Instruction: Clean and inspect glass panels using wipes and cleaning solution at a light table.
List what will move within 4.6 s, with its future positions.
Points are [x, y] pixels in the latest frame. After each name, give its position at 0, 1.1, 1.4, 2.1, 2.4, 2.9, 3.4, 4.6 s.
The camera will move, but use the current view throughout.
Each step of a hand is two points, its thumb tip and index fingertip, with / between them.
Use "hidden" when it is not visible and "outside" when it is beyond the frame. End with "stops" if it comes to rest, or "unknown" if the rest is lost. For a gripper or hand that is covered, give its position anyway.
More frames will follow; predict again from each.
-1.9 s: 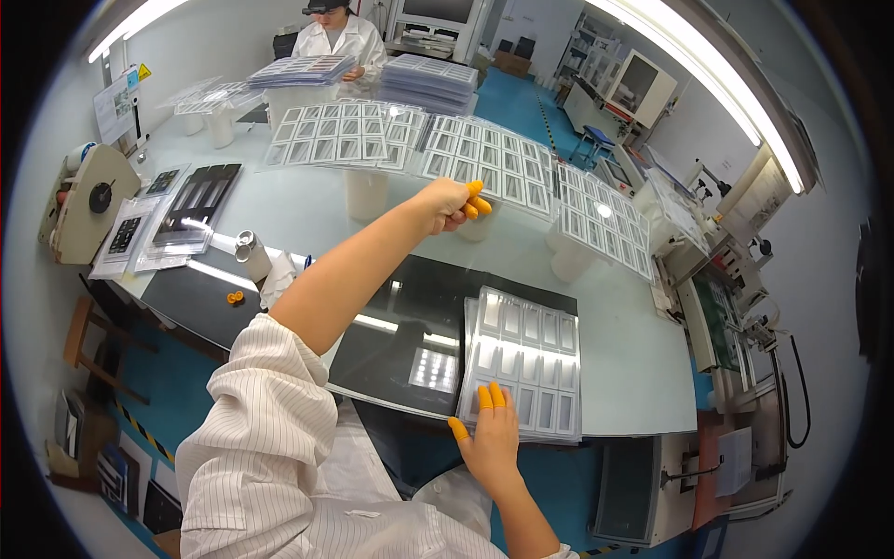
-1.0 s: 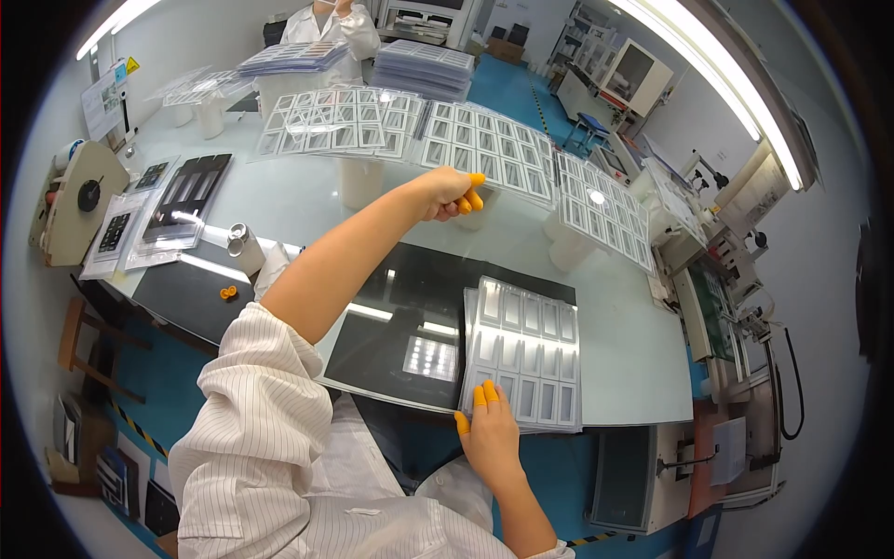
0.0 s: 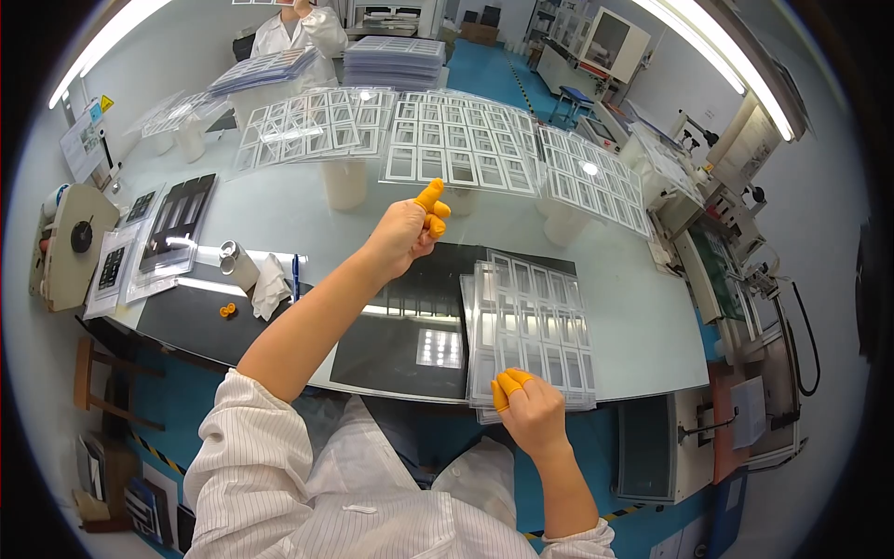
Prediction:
glass panel with white printed frames: [539, 330] [531, 339] [537, 339] [536, 340] [536, 339] [536, 340] [529, 343] [473, 386]
left hand: [433, 190]/[444, 212] [591, 186]/[597, 201] [586, 204]/[595, 224] [592, 213]/[601, 235] [590, 210]/[598, 233] [590, 210]/[595, 233] [555, 280]/[543, 307] [384, 375]/[386, 349]
right hand: [499, 386]/[510, 388] [479, 408]/[484, 405] [481, 409]/[489, 407] [481, 410]/[487, 406] [482, 410]/[488, 405] [481, 410]/[489, 402] [487, 406]/[509, 387] [562, 399]/[550, 387]

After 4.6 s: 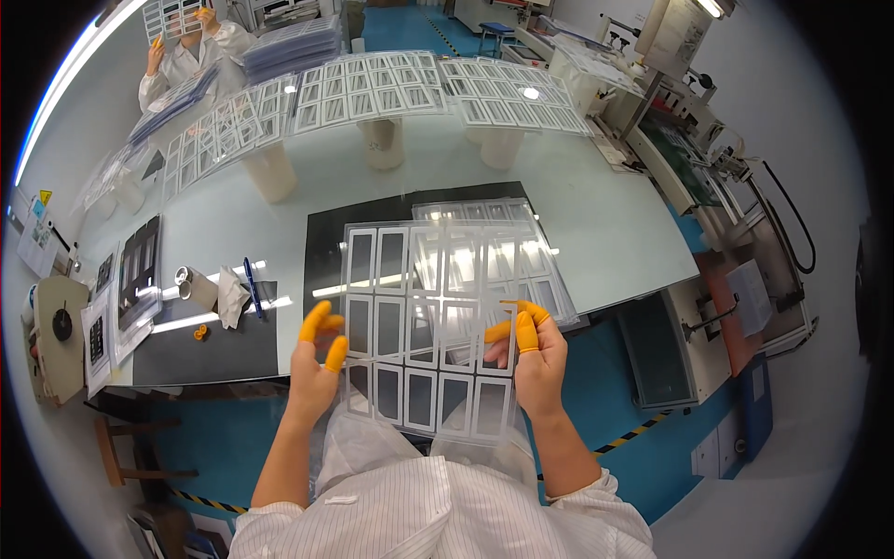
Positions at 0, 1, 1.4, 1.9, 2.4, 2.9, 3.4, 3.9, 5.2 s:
glass panel with white printed frames: [433, 328] [399, 388] [399, 383] [381, 381] [460, 271] [456, 265] [459, 291] [448, 288] [392, 331]
clear protective film: hidden [393, 385] [397, 395] [343, 440] [295, 424] [311, 437] [303, 446] hidden hidden
left hand: [344, 342]/[340, 316] [428, 288]/[431, 275] [418, 386]/[413, 377] [374, 479]/[351, 490] [290, 462]/[280, 468] [347, 490]/[344, 485] [309, 381]/[320, 382] [340, 348]/[348, 322] [348, 195]/[320, 164]
right hand: [525, 317]/[510, 308] [471, 387]/[466, 364] [467, 378]/[467, 361] [462, 346]/[455, 345] [593, 240]/[581, 236] [591, 232]/[576, 223] [593, 252]/[572, 244] [595, 249]/[587, 234] [495, 313]/[522, 312]

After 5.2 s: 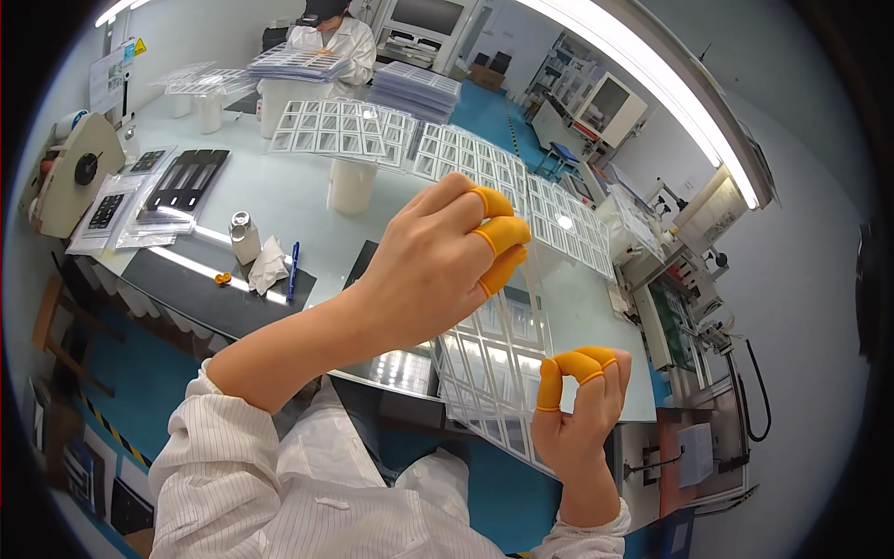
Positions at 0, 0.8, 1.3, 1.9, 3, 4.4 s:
glass panel with white printed frames: [492, 349] [506, 356] [502, 359] [508, 304] [641, 116] [573, 199]
clear protective film: hidden [506, 356] [502, 352] [491, 312] [261, 422] hidden
white cleaning wipe: [268, 266] [268, 266] [268, 266] [268, 266] [268, 266] [348, 330]
left hand: [512, 256]/[520, 233] [532, 281]/[560, 261] [533, 286]/[532, 283] [489, 357]/[466, 353] [263, 450]/[262, 449] [318, 291]/[327, 285]
right hand: [549, 364]/[568, 367] [563, 350]/[579, 354] [569, 348]/[581, 353] [619, 298]/[618, 296] [820, 183]/[816, 165] [728, 221]/[729, 190]

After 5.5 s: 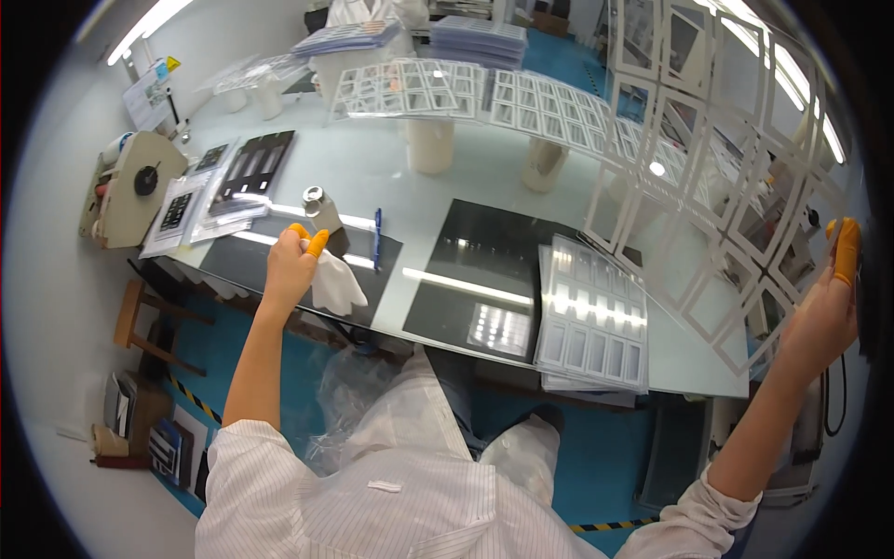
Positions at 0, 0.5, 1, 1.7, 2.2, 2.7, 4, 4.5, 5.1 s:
glass panel with white printed frames: [705, 182] hidden hidden [775, 101] hidden hidden [774, 112] [772, 175] [770, 190]
white cleaning wipe: [334, 282] [332, 276] [335, 279] [317, 197] [311, 192] [818, 364] hidden hidden [784, 373]
left hand: [321, 236]/[310, 245] [336, 237]/[351, 232] [325, 246]/[328, 250] [306, 210]/[307, 204] [302, 205]/[307, 198] [491, 230]/[525, 209] [445, 137]/[508, 135] [490, 158]/[546, 136] [549, 120]/[656, 197]

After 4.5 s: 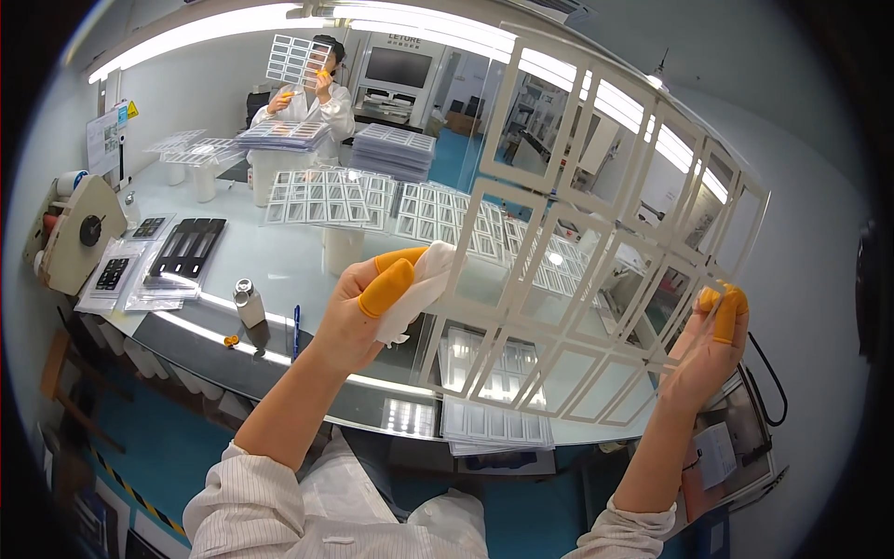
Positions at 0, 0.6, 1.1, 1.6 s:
glass panel with white printed frames: [594, 252] [600, 261] [597, 277] [593, 312]
white cleaning wipe: [416, 291] [480, 325] [467, 298] [455, 276]
left hand: [394, 271]/[432, 253] [434, 242]/[511, 285] [410, 255]/[492, 265] [433, 275]/[464, 240]
right hand: [732, 303]/[724, 288] [740, 306]/[732, 290] [732, 313]/[724, 300] [719, 354]/[715, 335]

